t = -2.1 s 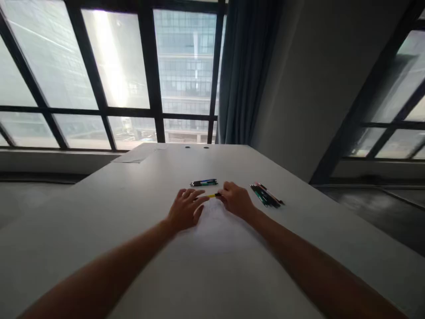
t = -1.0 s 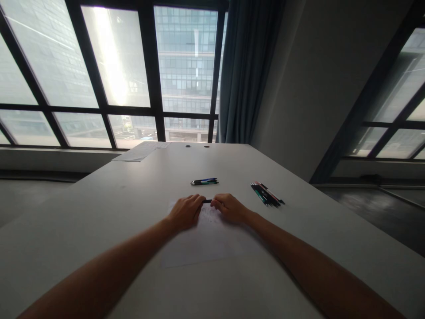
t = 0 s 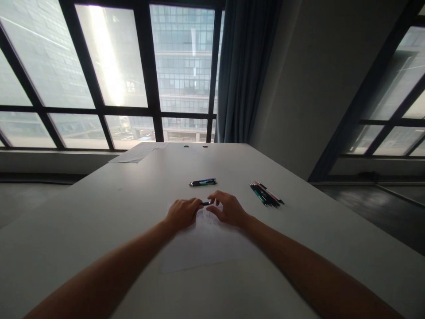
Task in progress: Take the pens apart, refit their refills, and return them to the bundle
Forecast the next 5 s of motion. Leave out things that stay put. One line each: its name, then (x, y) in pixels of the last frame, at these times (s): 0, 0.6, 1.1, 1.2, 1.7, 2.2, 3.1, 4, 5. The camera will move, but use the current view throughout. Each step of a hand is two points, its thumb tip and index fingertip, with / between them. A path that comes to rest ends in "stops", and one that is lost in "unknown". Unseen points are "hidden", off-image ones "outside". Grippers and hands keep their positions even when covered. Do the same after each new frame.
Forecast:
yellow pen with black grip: (197, 205) (195, 205) (195, 205) (195, 205) (193, 204) (193, 205) (192, 204) (186, 204) (187, 204)
small silver pen tip: (211, 202) (209, 203) (210, 202) (209, 202) (216, 196) (226, 193) hidden hidden hidden
right hand: (207, 206)/(209, 203) (208, 205)/(209, 204) (209, 204)/(208, 201) (210, 203)/(208, 202) (217, 199)/(215, 198) (230, 194)/(224, 194) (216, 199)/(215, 197) (223, 197)/(222, 198) (214, 201)/(213, 203)

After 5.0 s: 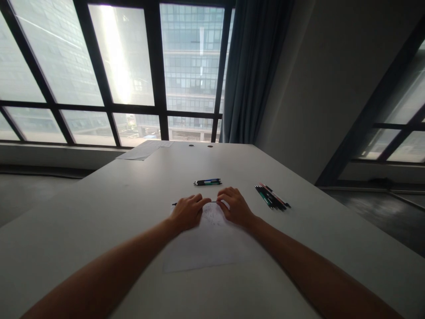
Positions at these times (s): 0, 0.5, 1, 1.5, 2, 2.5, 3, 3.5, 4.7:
thin pen refill: (214, 202) (225, 196) (225, 198) (227, 199) (222, 200) (221, 195) (221, 195) (213, 196) (214, 199)
left hand: (201, 207)/(211, 201) (195, 202)/(204, 194) (193, 208)/(209, 200) (198, 206)/(208, 200) (200, 202)/(203, 202) (195, 198)/(200, 198) (195, 199)/(200, 199) (197, 200)/(203, 200) (199, 203)/(205, 201)
right hand: (219, 201)/(217, 203) (231, 199)/(231, 200) (234, 196)/(231, 198) (234, 195)/(233, 196) (230, 200)/(230, 202) (232, 195)/(230, 198) (233, 195)/(230, 198) (229, 194)/(228, 192) (222, 197)/(220, 199)

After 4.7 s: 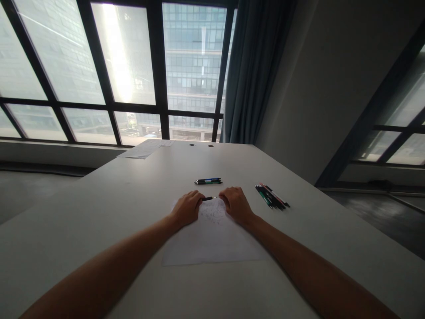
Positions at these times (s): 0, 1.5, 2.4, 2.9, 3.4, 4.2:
right hand: (222, 195)/(220, 198) (220, 198)/(218, 199) (233, 191)/(233, 189) (224, 194)/(222, 194) (219, 199)/(217, 198) (218, 198)/(217, 201)

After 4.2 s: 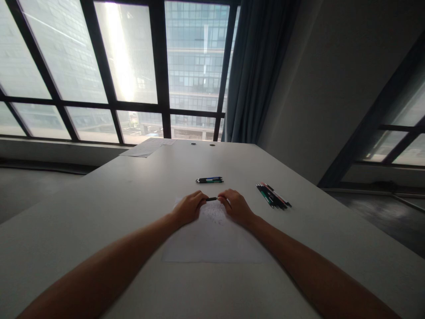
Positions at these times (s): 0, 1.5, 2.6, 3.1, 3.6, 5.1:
yellow pen with black grip: (203, 200) (202, 201) (203, 201) (203, 201) (204, 201) (232, 191)
left hand: (204, 201)/(209, 200) (204, 202)/(209, 200) (205, 202)/(211, 201) (205, 202)/(211, 201) (206, 202)/(211, 201) (209, 209)/(209, 209)
right hand: (218, 197)/(218, 200) (217, 199)/(217, 200) (217, 199)/(215, 197) (218, 198)/(218, 200) (217, 200)/(218, 204) (223, 190)/(223, 189)

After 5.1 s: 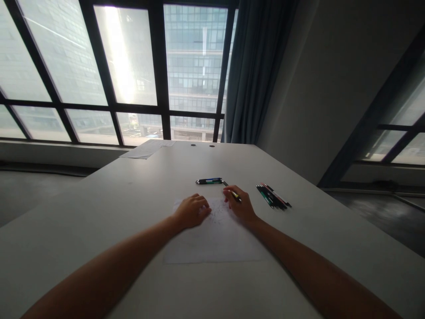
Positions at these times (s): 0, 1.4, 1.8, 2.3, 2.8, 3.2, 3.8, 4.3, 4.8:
yellow pen with black grip: (232, 192) (226, 191) (226, 192) (223, 192) (226, 188) (227, 189) (233, 192) (239, 199) (238, 198)
right hand: (223, 191)/(223, 190) (214, 211)/(221, 199) (213, 210)/(223, 202) (213, 207)/(224, 204) (214, 207)/(224, 200) (215, 208)/(224, 200) (222, 195)/(226, 195) (220, 196)/(221, 200) (224, 209)/(228, 209)

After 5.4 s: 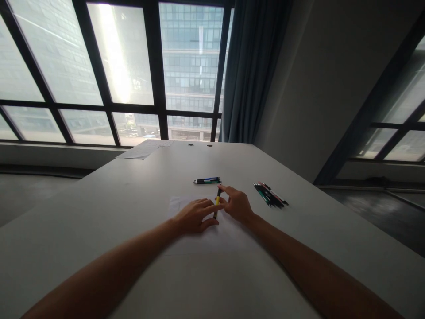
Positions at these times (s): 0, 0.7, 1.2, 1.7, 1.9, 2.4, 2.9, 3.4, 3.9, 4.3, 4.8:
yellow pen with black grip: (217, 202) (218, 198) (280, 187) (280, 193) stops
green pen with black grip: (208, 183) (208, 183) (208, 183) (208, 183) (208, 183) (206, 182) (206, 178) (191, 188) (211, 198) (218, 198) (214, 202)
left hand: (218, 223)/(225, 208) (215, 217)/(226, 206) (204, 203)/(203, 208) (204, 204)/(203, 208) (203, 204)/(203, 208) (203, 205)/(203, 207) (206, 200)/(205, 198) (197, 189)/(199, 190) (207, 205)/(214, 196) (214, 223)/(222, 211) (216, 228)/(220, 211)
right hand: (220, 197)/(216, 186) (219, 192)/(216, 183) (279, 187)/(276, 184) (276, 187)/(275, 185) (264, 183)/(266, 182) (215, 184)/(214, 183) (217, 184)/(216, 185) (215, 196)/(215, 192) (216, 199)/(212, 186) (219, 202)/(214, 185) (216, 204)/(209, 188)

